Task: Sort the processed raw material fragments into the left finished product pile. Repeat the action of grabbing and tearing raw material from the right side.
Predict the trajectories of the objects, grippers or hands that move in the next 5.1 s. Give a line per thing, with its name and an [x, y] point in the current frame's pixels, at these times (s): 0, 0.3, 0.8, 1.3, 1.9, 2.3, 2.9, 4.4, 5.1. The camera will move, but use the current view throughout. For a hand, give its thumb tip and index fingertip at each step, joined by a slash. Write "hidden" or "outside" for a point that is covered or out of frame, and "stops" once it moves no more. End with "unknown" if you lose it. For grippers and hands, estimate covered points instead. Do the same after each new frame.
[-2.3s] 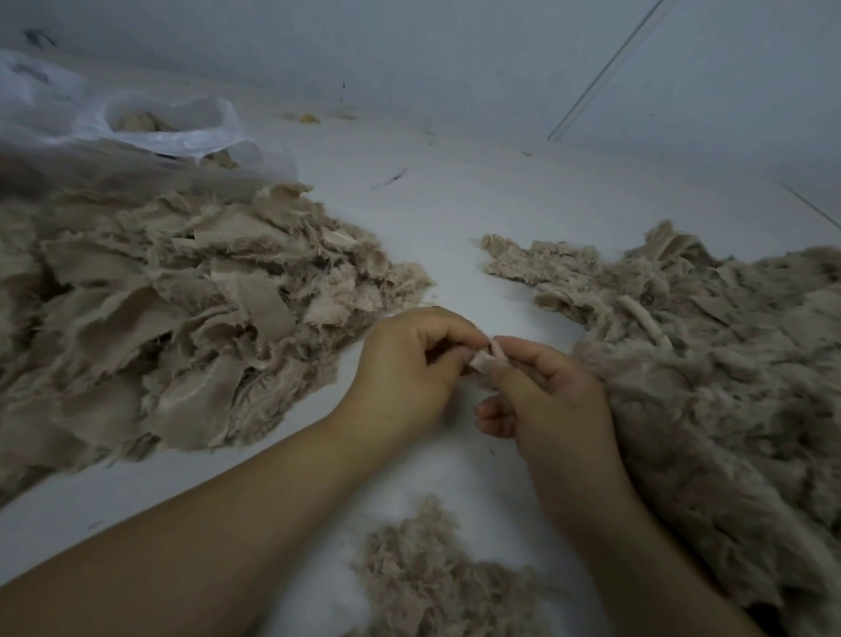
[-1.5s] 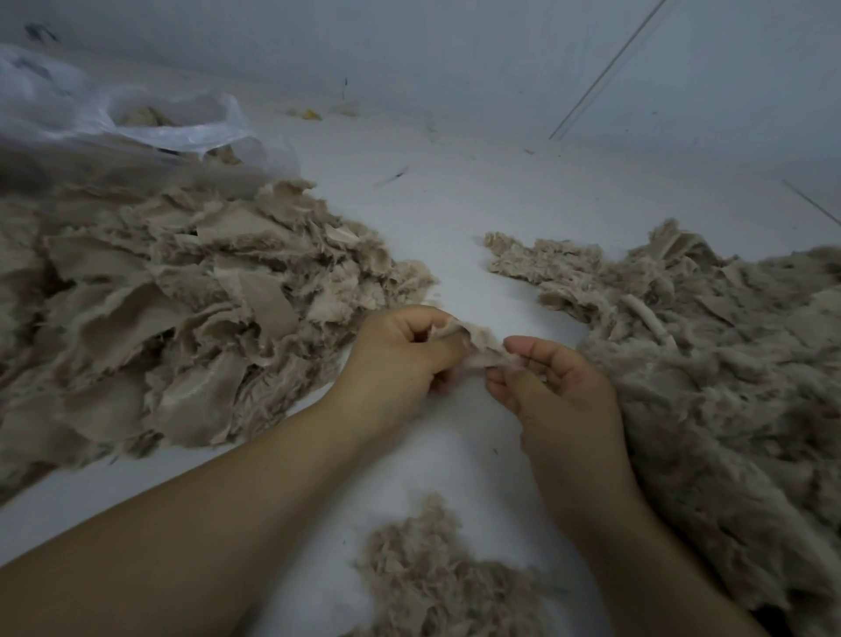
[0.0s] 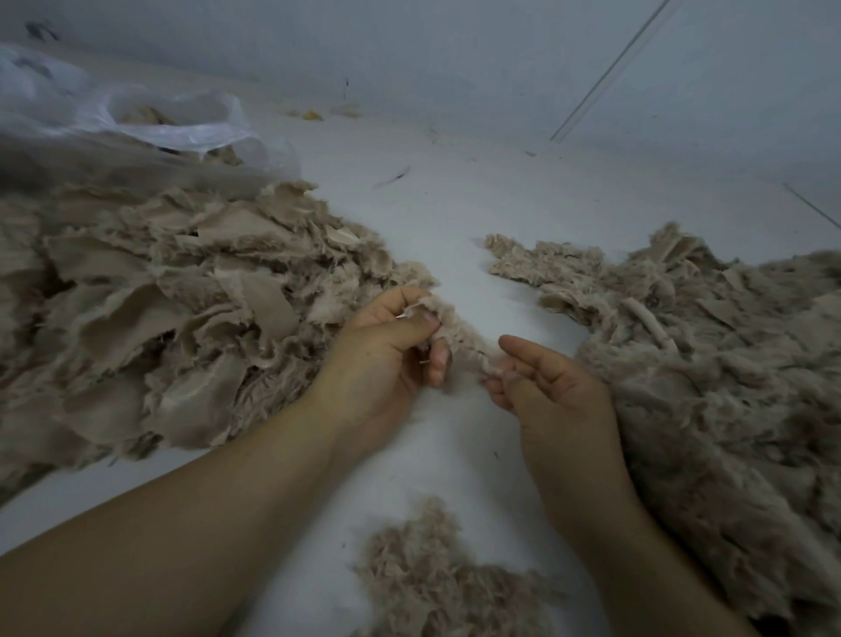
beige furry fabric scrap: [453, 335] [465, 349] [476, 359] [493, 366] [465, 332] hidden hidden hidden hidden
beige furry fabric scrap: hidden hidden hidden hidden hidden hidden [518, 378] [486, 367] [478, 393]
left hand: [439, 322]/[438, 308] [455, 337]/[433, 345] [466, 311]/[455, 353] [522, 392]/[470, 413] [468, 320]/[467, 355] [493, 389]/[517, 365] [491, 388]/[505, 398] [481, 335]/[481, 360] [504, 347]/[497, 383]
right hand: [503, 369]/[499, 335] [518, 358]/[526, 313] [483, 363]/[473, 393] [510, 346]/[484, 385] [531, 341]/[499, 384] [556, 347]/[523, 335] [547, 346]/[522, 350] [522, 345]/[509, 369] [514, 350]/[498, 362]

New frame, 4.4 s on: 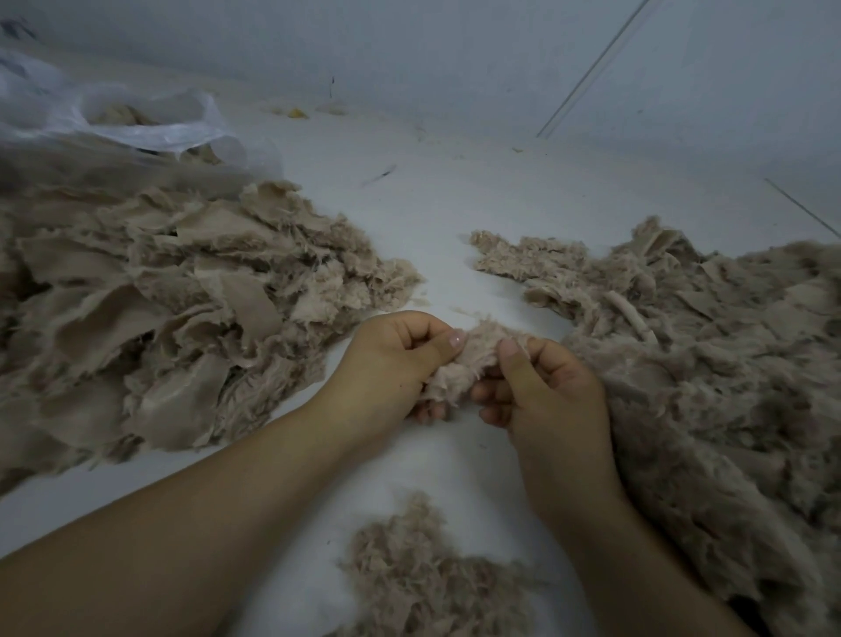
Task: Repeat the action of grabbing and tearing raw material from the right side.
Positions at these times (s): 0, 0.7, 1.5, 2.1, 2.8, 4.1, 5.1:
beige furry fabric scrap: [469, 361] [461, 387] [457, 359] [454, 380] [461, 393] [445, 415] [464, 384]
left hand: [464, 331]/[464, 355] [485, 342]/[480, 377] [467, 327]/[458, 351] [444, 374]/[398, 397] [469, 364]/[450, 376] [421, 334]/[413, 362] [445, 381]/[436, 405]
right hand: [504, 339]/[492, 363] [497, 344]/[481, 357] [471, 356]/[460, 368] [491, 354]/[482, 352] [477, 349]/[467, 347] [453, 385]/[465, 368] [492, 356]/[497, 348]

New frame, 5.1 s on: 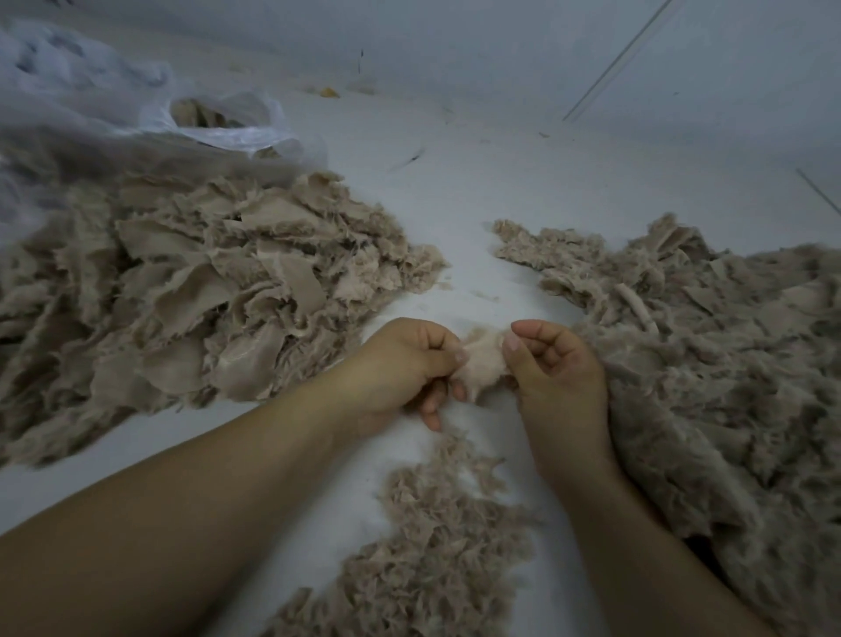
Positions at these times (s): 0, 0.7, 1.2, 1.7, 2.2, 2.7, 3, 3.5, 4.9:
beige furry fabric scrap: [482, 360] [482, 337] [485, 337] [336, 262] stops
small beige fabric scrap: hidden hidden hidden hidden [480, 329] [494, 355] [476, 385] [491, 380] hidden
left hand: [465, 357]/[457, 376] [480, 362]/[471, 384] [470, 352]/[464, 376] [514, 353]/[535, 345] [461, 319]/[470, 325] [491, 360]/[493, 350] [486, 329]/[483, 344] [498, 356]/[481, 361] [496, 318]/[509, 309]
right hand: [508, 337]/[512, 331] [488, 352]/[505, 330] [505, 348]/[510, 328] [537, 359]/[538, 344] [496, 337]/[508, 344] [513, 328]/[486, 348] [483, 344]/[478, 390] [512, 322]/[486, 358] [557, 325]/[521, 334]

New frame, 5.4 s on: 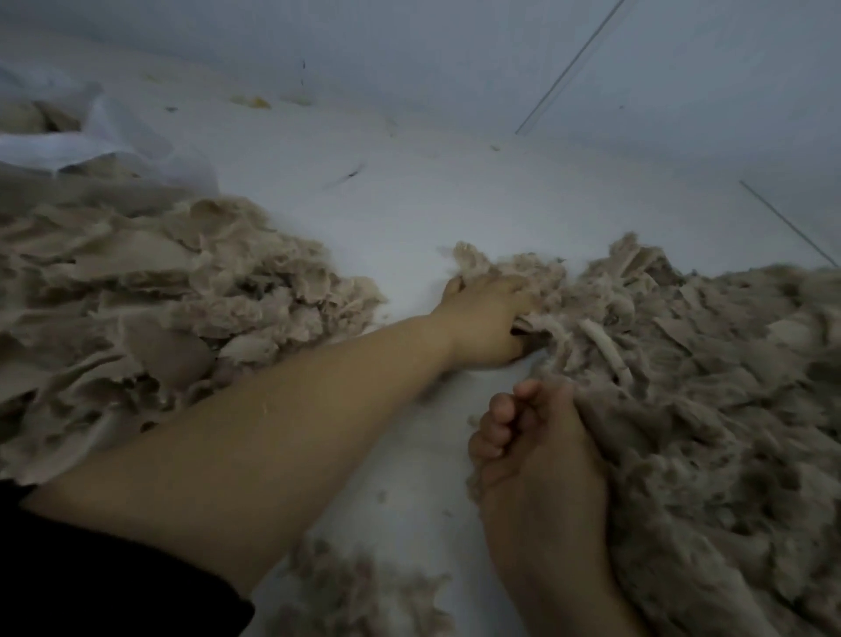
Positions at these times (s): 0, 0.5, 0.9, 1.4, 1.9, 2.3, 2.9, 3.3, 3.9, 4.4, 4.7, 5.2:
clump of beige furry scraps: [515, 280] [470, 373] [380, 493] [395, 453] [397, 429] stops
beige furry fabric scrap: hidden hidden hidden hidden hidden [390, 423] [408, 404] [371, 435] [424, 440] [374, 411] [382, 416] [403, 431]
left hand: [539, 338]/[550, 296] [438, 426]/[453, 447] [345, 559]/[400, 520] [419, 481]/[459, 435] [379, 438]/[394, 427] [355, 417]/[359, 422] [403, 407]/[380, 405] [362, 380]/[359, 399] [405, 443]/[397, 409] [353, 376]/[357, 398] [362, 376]/[365, 395] [399, 386]/[411, 407]
right hand: [551, 377]/[518, 388] [531, 383]/[535, 340] [482, 417]/[474, 381] [446, 404]/[454, 376] [439, 410]/[444, 379] [454, 400]/[440, 375] [414, 413]/[403, 433] [453, 430]/[455, 399] [451, 392]/[432, 356] [450, 439]/[434, 439] [382, 438]/[367, 446] [411, 411]/[398, 440]

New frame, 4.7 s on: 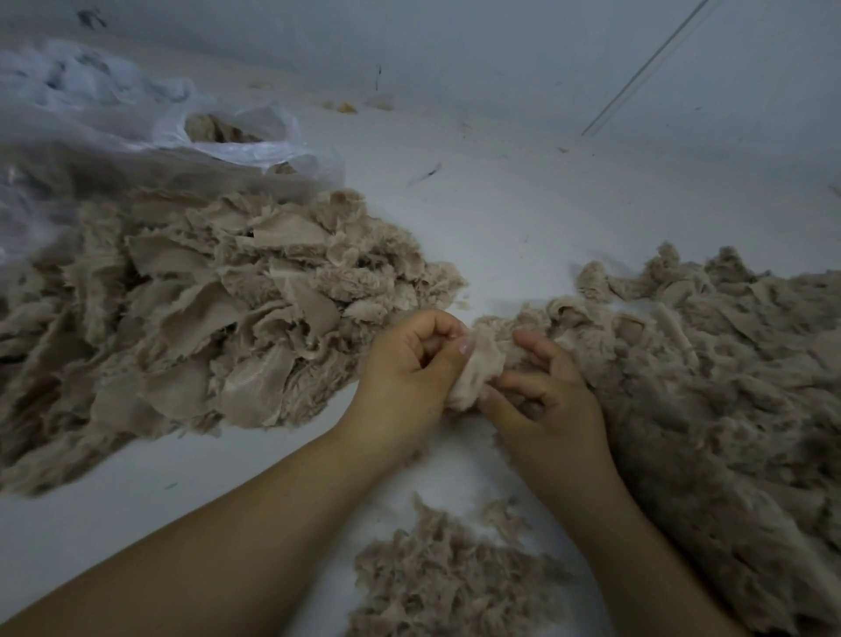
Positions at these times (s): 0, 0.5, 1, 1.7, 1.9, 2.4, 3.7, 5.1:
beige furry fabric scrap: [478, 366] [500, 376] [502, 374] [412, 289] hidden hidden hidden hidden
smooth-backed beige fabric scrap: hidden hidden hidden hidden [456, 397] [480, 382] [517, 367] [513, 403]
left hand: [463, 334]/[469, 347] [498, 341]/[506, 359] [473, 359]/[447, 367] [402, 278]/[412, 315] [459, 340]/[442, 324] [476, 358]/[481, 372] [490, 365]/[520, 352] [503, 389]/[504, 389]
right hand: [474, 387]/[466, 389] [511, 357]/[492, 385] [531, 352]/[503, 378] [517, 360]/[491, 392] [520, 359]/[493, 388] [508, 371]/[488, 354] [520, 353]/[488, 397] [517, 390]/[520, 426]

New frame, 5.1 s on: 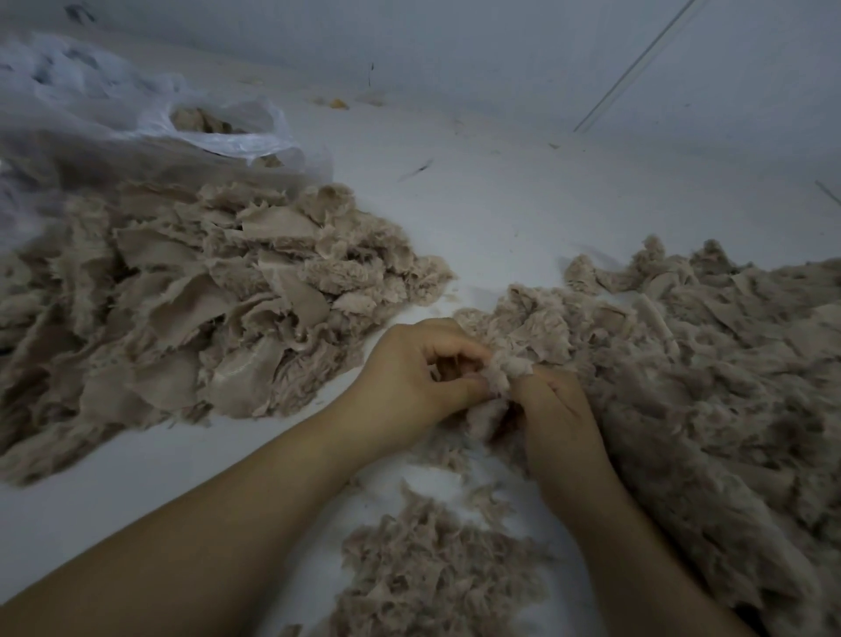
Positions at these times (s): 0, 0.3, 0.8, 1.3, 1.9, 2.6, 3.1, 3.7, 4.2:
smooth-backed beige fabric scrap: [497, 390] [490, 365] [487, 366] [498, 362] [490, 371] [280, 233] stops
small beige fabric scrap: hidden hidden hidden hidden hidden [466, 372] [477, 361] [473, 355] [483, 354]
left hand: [489, 378]/[489, 377] [479, 352]/[442, 382] [467, 342]/[452, 379] [436, 503]/[442, 503] [489, 351]/[467, 400] [475, 382]/[468, 373] [464, 342]/[466, 357] [454, 332]/[469, 348] [476, 329]/[487, 361]
right hand: [502, 379]/[506, 414] [473, 350]/[476, 389] [496, 348]/[498, 403] [512, 341]/[511, 407] [510, 338]/[485, 394] [510, 351]/[486, 353] [506, 356]/[480, 348] [512, 359]/[496, 337] [476, 388]/[459, 340]

